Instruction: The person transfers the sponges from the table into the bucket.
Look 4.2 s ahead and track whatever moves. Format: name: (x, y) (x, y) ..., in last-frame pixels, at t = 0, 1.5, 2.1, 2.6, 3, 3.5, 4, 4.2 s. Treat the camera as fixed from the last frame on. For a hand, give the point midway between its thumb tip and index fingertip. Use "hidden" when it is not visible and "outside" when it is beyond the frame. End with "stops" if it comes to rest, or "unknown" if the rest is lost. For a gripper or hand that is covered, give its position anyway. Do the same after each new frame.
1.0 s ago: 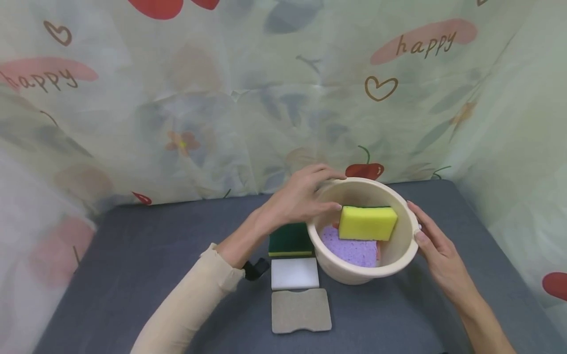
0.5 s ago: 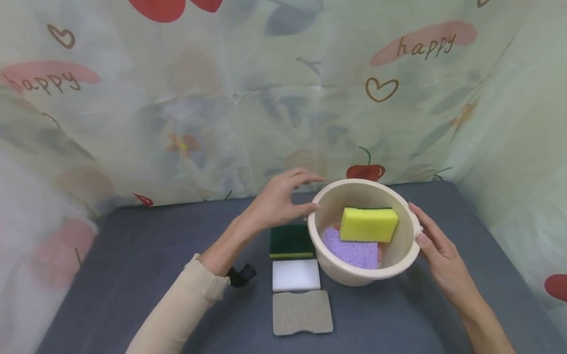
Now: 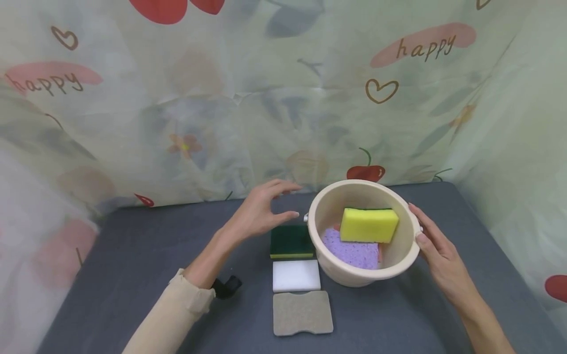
yellow sponge with green scouring pad: (291, 242) (291, 241) (290, 241) (292, 236) (286, 229) (278, 217) (274, 206) (272, 202)
left hand: (300, 202) (286, 237) (287, 237) (288, 230) (283, 221) (274, 210) (266, 200) (265, 196)

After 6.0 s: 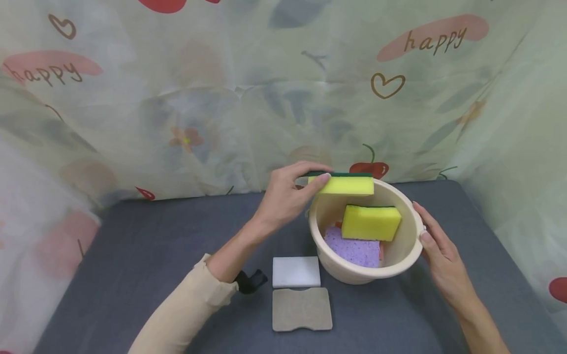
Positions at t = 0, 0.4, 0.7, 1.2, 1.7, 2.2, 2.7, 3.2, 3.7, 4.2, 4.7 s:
yellow sponge with green scouring pad: (341, 184) (357, 189) (363, 190) (370, 194) (372, 196) (371, 201) (365, 195) (360, 198) stops
left hand: (329, 176) (343, 179) (351, 180) (361, 185) (362, 186) (362, 185) (356, 183) (345, 191) (312, 205) (296, 224) (289, 240)

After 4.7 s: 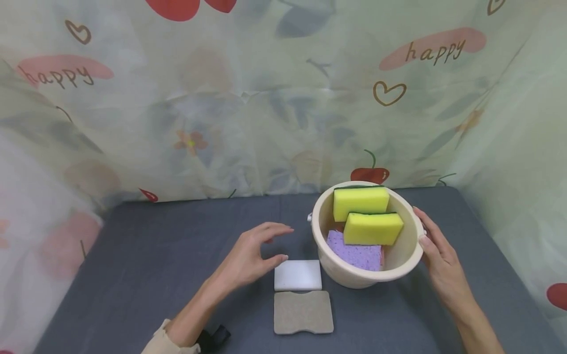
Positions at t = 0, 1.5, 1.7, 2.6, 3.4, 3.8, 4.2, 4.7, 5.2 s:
white sponge: (298, 275) (298, 275) (298, 275) (297, 274) (291, 268) (291, 266) (289, 266) (300, 256) (316, 246)
left hand: (291, 242) (289, 271) (291, 274) (296, 270) (288, 265) (289, 263) (287, 261) (294, 252) (309, 241)

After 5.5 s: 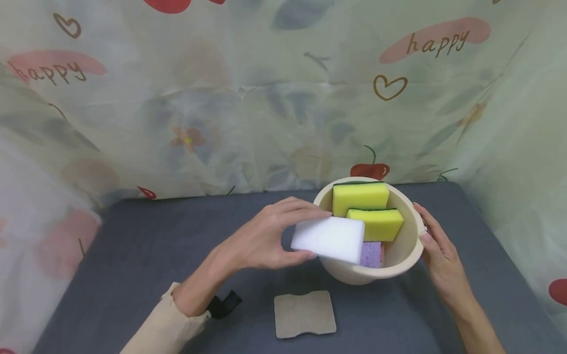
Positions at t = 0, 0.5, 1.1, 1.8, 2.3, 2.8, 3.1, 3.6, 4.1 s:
white sponge: (329, 239) (351, 232) (371, 230) (368, 243) (361, 250) stops
left hand: (320, 234) (342, 232) (360, 233) (361, 238) (357, 235) (336, 231) (320, 243) (302, 268) (303, 299)

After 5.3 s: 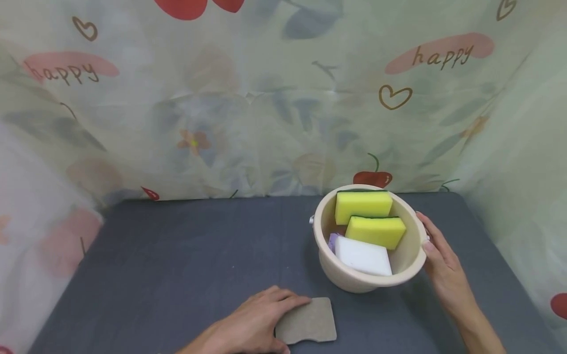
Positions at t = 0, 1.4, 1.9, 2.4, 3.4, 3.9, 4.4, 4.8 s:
gray-topped contoured sponge: (306, 321) (305, 317) (309, 302) (319, 284) (358, 244) (368, 247) (374, 248) (375, 247)
left hand: (302, 319) (297, 311) (298, 299) (304, 279) (340, 237) (351, 238) (356, 241) (358, 242)

